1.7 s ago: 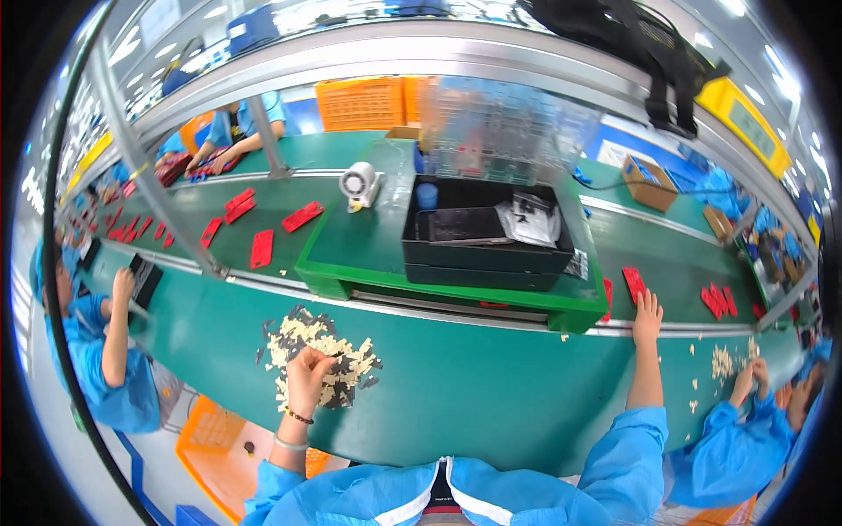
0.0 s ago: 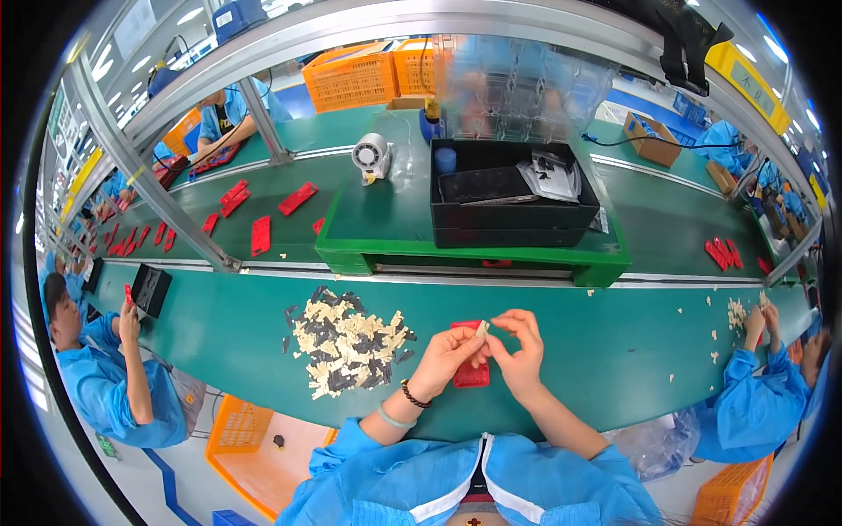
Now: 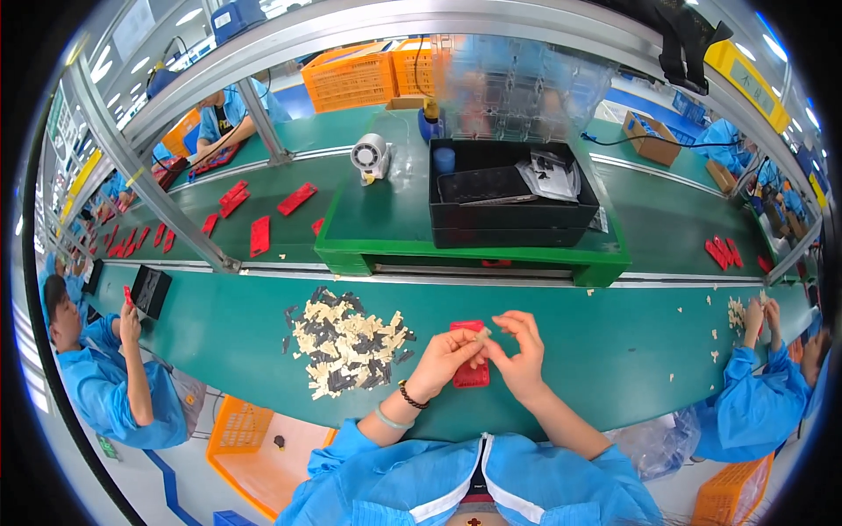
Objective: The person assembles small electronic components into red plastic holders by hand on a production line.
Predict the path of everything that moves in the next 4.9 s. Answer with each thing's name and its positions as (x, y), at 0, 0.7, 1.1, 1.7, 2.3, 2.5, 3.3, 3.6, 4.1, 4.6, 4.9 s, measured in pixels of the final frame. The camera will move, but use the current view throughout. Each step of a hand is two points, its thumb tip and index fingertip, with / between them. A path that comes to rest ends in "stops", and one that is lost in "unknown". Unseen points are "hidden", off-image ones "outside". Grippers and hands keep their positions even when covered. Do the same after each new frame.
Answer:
red plastic holder: (470, 355) (470, 355) (470, 355) (470, 355) (478, 352) (480, 353) (483, 354) (486, 362) (485, 357) (483, 357) (476, 282)
small black adhesive strip with cream backing: (483, 334) (488, 354) (502, 378) (496, 372) (490, 325) (484, 324) (476, 327) (478, 332) (488, 329) hidden hidden
left hand: (479, 342)/(487, 343) (483, 372)/(486, 365) (496, 382)/(498, 376) (484, 369)/(493, 358) (477, 380)/(475, 352) (480, 375)/(473, 343) (486, 373)/(477, 343) (487, 374)/(478, 348) (488, 355)/(484, 333) (483, 345)/(483, 325) (393, 340)/(382, 304)
right hand: (489, 337)/(494, 324) (492, 357)/(491, 354) (502, 388)/(508, 372) (507, 380)/(511, 366) (495, 321)/(497, 327) (486, 321)/(489, 325) (482, 324)/(485, 327) (483, 328)/(488, 330) (497, 341)/(498, 335) (486, 394)/(483, 383) (479, 315)/(480, 299)

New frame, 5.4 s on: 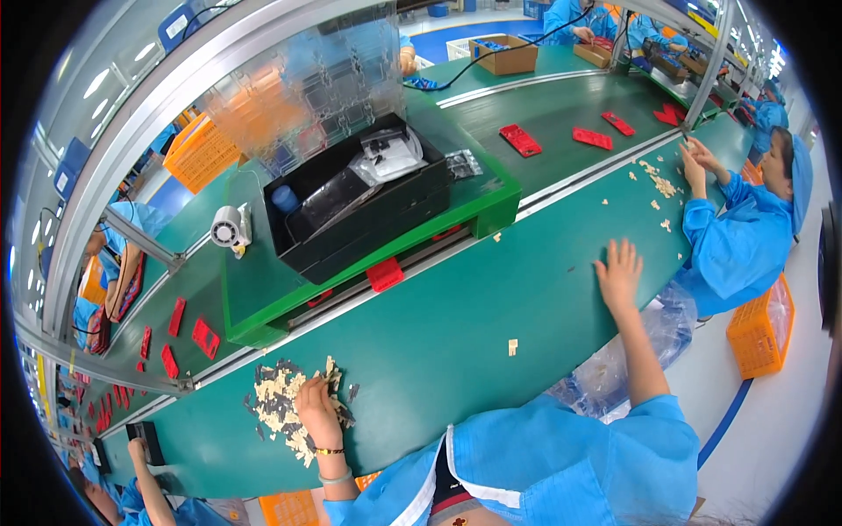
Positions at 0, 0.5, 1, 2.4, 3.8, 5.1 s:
red plastic holder: (592, 138) (592, 138) (580, 144) (378, 402) (422, 382) (432, 367)
small black adhesive strip with cream backing: hidden hidden (320, 364) (375, 365) (367, 343) (403, 334)
left hand: (323, 390)/(321, 385) (303, 398)/(303, 395) (318, 383)/(312, 363) (361, 372)/(365, 363) (431, 385)/(402, 360) (402, 348)/(403, 344)
right hand: (591, 264)/(605, 241) (581, 165)/(586, 146) (578, 163)/(580, 153) (423, 392)/(417, 383) (371, 332)/(365, 327) (407, 325)/(403, 321)

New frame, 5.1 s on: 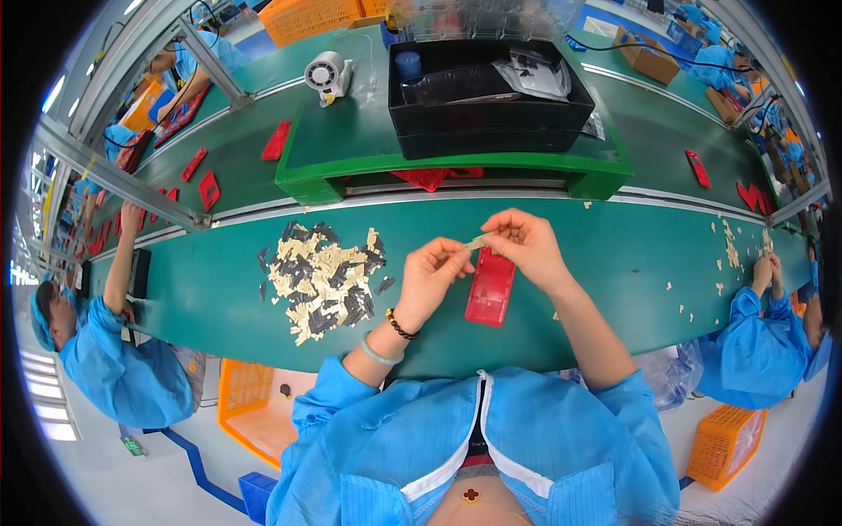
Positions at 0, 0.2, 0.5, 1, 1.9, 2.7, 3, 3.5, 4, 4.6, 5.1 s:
small black adhesive strip with cream backing: (475, 243) (465, 235) (470, 236) (481, 258) (481, 277) (508, 281) (520, 283) (492, 257) (502, 247) (511, 238) (495, 247)
left hand: (467, 258)/(467, 254) (461, 240)/(459, 224) (464, 250)/(474, 246) (472, 274)/(477, 263) (471, 286)/(474, 278) (499, 294)/(506, 287) (485, 266)/(488, 261) (485, 251)/(491, 228) (482, 295)/(485, 277) (491, 304)/(489, 273) (505, 307)/(495, 271)
right hand: (486, 236)/(483, 231) (479, 244)/(476, 239) (476, 244)/(475, 230) (484, 254)/(479, 253) (478, 287)/(490, 273) (508, 298)/(517, 288) (534, 289)/(539, 282) (501, 267)/(505, 254) (501, 297)/(513, 255) (515, 241)/(515, 239) (498, 240)/(499, 246)

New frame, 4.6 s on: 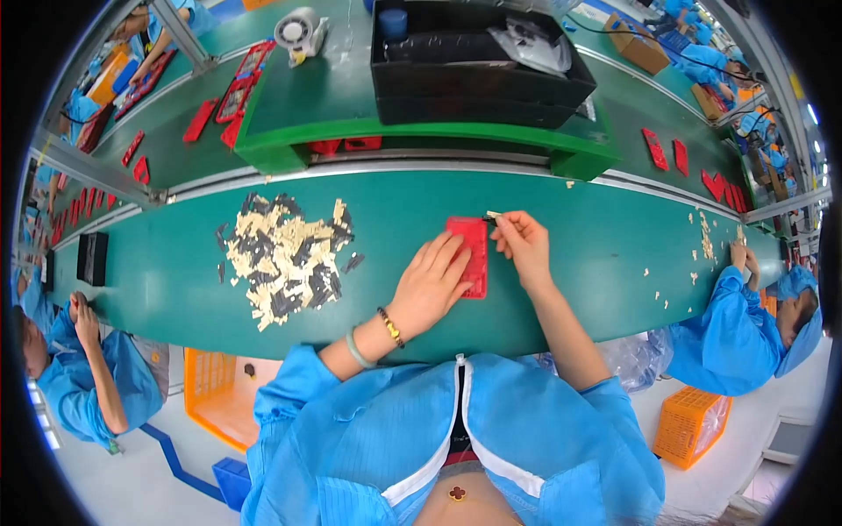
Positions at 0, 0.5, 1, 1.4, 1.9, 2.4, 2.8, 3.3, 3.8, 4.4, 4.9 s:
red plastic holder: (654, 149) (654, 149) (654, 149) (654, 149) (654, 149) (654, 149) (654, 149) (654, 149) (654, 149) (638, 174) (458, 258)
small black adhesive strip with cream backing: (491, 217) (472, 226) (470, 225) (471, 227) hidden hidden hidden hidden hidden hidden hidden
left hand: (468, 285)/(466, 253) (482, 288)/(472, 251) (481, 285)/(473, 251) (480, 288)/(473, 254) (479, 286)/(473, 251) (481, 249)/(482, 223) (450, 248)/(445, 211) (410, 235)/(396, 199) (352, 237)/(335, 198) (296, 241)/(296, 236) (307, 220)/(308, 220)
right hand: (495, 221)/(494, 219) (475, 219)/(477, 225) (474, 221)/(475, 227) (483, 227)/(485, 214) (487, 239)/(485, 227) (473, 300)/(481, 275) (469, 305)/(477, 290) (444, 203)/(465, 170) (631, 281)/(656, 267) (610, 185)/(616, 175) (462, 300)/(459, 289)

